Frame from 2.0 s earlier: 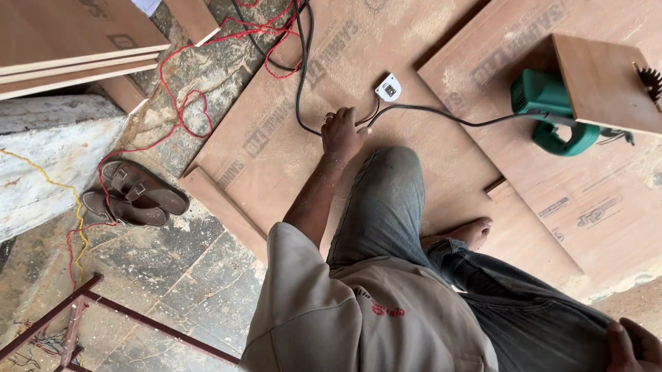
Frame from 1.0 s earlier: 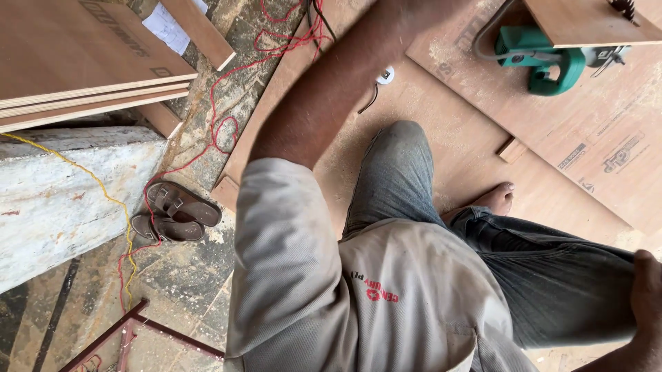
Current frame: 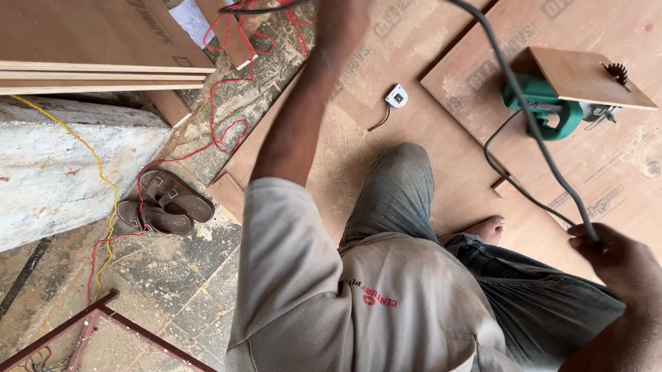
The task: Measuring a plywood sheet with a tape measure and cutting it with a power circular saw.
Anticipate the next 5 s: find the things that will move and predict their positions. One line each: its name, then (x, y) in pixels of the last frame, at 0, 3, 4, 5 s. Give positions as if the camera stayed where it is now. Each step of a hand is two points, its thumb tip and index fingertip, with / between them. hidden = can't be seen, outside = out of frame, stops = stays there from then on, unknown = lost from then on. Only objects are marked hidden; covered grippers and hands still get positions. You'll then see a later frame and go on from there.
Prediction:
black power cord: (512, 88) (507, 84) outside outside
left hand: (393, 16)/(398, 9) (175, 99)/(172, 92) (374, 152)/(369, 148) (557, 103)/(548, 98)
right hand: (590, 237)/(590, 235) (655, 164)/(633, 172) (575, 186)/(583, 169) (627, 298)/(638, 291)

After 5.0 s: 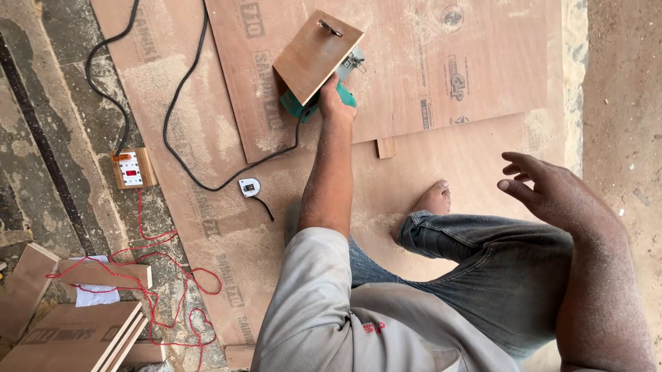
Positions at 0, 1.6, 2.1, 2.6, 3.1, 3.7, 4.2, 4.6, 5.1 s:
green circular saw with plywood base: (319, 67) (267, 74) stops
long printed plywood strip: hidden hidden hidden (455, 142) (381, 126) (382, 141) (378, 129) (373, 120) (371, 131)
right hand: (499, 183)/(509, 157) (525, 211)/(531, 175) (590, 202)/(588, 170) (478, 267)/(473, 246) (402, 238)/(409, 230) (411, 227)/(426, 220) (396, 214)/(398, 222) (392, 211)/(406, 205) (391, 212)/(401, 209)

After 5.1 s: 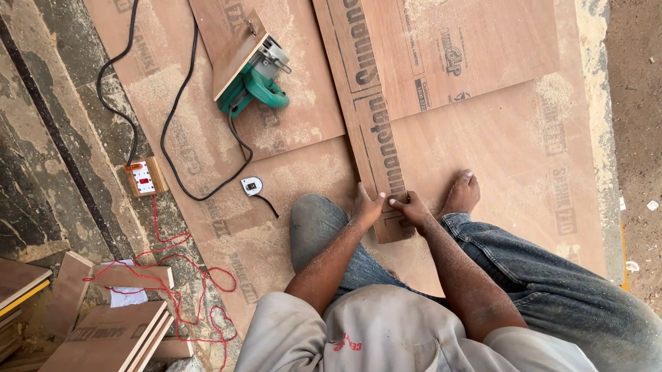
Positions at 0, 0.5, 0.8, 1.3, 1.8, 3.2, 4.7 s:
green circular saw with plywood base: (251, 70) (251, 70) (251, 70) (251, 70) (251, 70) (251, 70) (239, 81)
long printed plywood strip: (364, 116) (368, 114) (361, 114) (364, 128) (363, 130) (358, 111) (351, 57)
left hand: (384, 192)/(356, 181) (383, 185)/(360, 178) (379, 189)/(356, 179) (367, 172)/(345, 162) (355, 119)/(332, 100) (358, 122)/(332, 102) (351, 128)/(324, 109)
right hand: (390, 197)/(403, 193) (396, 197)/(407, 198) (389, 205)/(404, 203) (390, 194)/(404, 189) (394, 192)/(398, 191) (395, 193)/(399, 193) (264, 103)/(259, 111)

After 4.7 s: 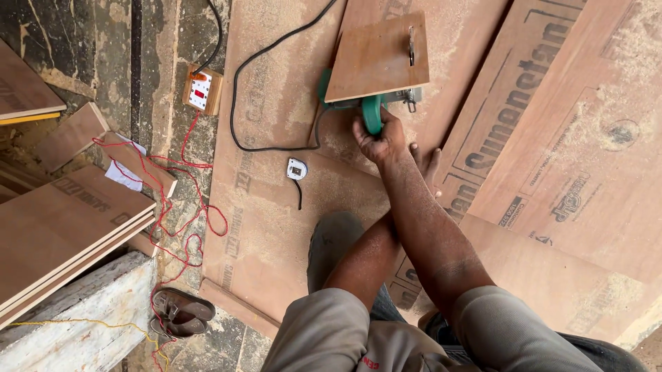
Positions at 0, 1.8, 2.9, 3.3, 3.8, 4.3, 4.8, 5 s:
green circular saw with plywood base: (374, 70) (650, 331) (568, 243) (551, 244) (549, 242) (558, 232) (583, 272) (593, 290)
black power cord: (234, 129) (281, 224) (253, 202) stops
long printed plywood strip: (496, 119) (486, 194) stops
left hand: (442, 186)/(430, 148) (326, 242)/(303, 228) (476, 183)/(503, 114) (481, 185)/(506, 114) (482, 183)/(507, 112) (482, 182)/(506, 111) (483, 176)/(511, 107) (466, 164)/(476, 117)
right hand: (381, 107)/(369, 108) outside (535, 270)/(568, 266) (517, 268)/(538, 262) (519, 262)/(534, 260) (528, 253)/(541, 250) (587, 315)/(589, 304) (592, 337)/(588, 330)

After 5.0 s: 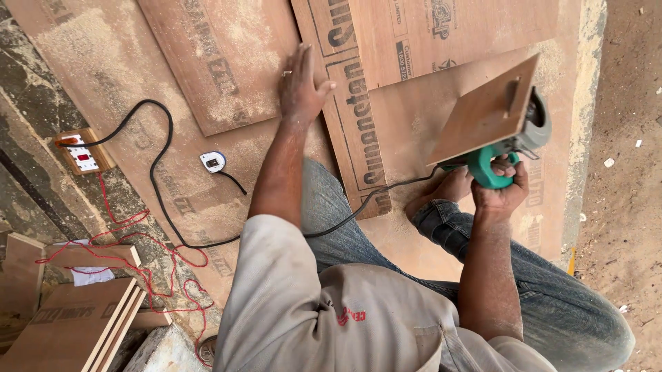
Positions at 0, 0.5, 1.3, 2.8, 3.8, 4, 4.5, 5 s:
green circular saw with plywood base: (496, 119) (514, 131) (506, 139) stops
white and blue tape measure: (213, 161) (210, 155) (336, 163) (490, 71) (495, 63) (557, 45) (561, 34) (558, 29)
left hand: (327, 90)/(300, 44) (234, 163)/(206, 156) (320, 162)/(327, 148) (372, 124)/(341, 73) (380, 89)/(334, 71) (377, 89)/(330, 70) (366, 84)/(319, 66) (368, 76)/(321, 63)
right hand: (524, 158)/(516, 154) (522, 173)/(509, 157) (334, 189)/(347, 147) (486, 74)/(486, 72) (492, 66)/(492, 60) (546, 51)/(545, 47) (559, 44)/(554, 37) (554, 36)/(544, 32)

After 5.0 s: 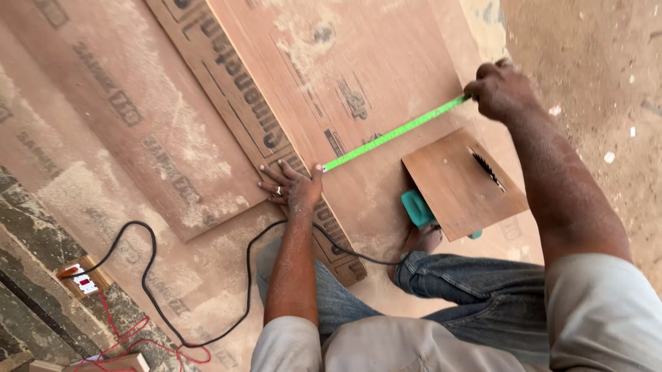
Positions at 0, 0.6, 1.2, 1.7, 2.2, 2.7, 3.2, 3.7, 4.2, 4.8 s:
green circular saw with plywood base: (460, 186) (460, 186) (460, 186) (486, 181) (481, 174) (416, 193) (371, 164) (364, 86) (384, 101) (384, 101)
black power cord: (191, 345) (191, 345) (191, 345) (191, 345) (191, 345) (191, 345) (191, 345) (191, 345) (191, 345) (259, 303)
white and blue tape measure: (476, 93) (319, 219) (217, 282) (217, 282) (217, 282) (217, 282) (217, 282) (217, 282) (217, 282) (224, 269)
left hand: (320, 166)/(278, 163) (291, 233)/(298, 215) (231, 277)/(198, 279) (304, 180)/(267, 134) (309, 187)/(273, 129) (315, 191)/(275, 132) (317, 191)/(277, 134) (309, 193)/(271, 136) (300, 186)/(265, 144) (238, 267)/(213, 265)
right hand: (475, 99)/(466, 96) (315, 246)/(312, 217) (404, 284)/(404, 279) (513, 226)/(492, 223) (511, 203)/(505, 194) (439, 199)/(451, 178) (420, 169)/(419, 155) (405, 103)/(396, 108) (455, 91)/(428, 98) (331, 235)/(330, 219)

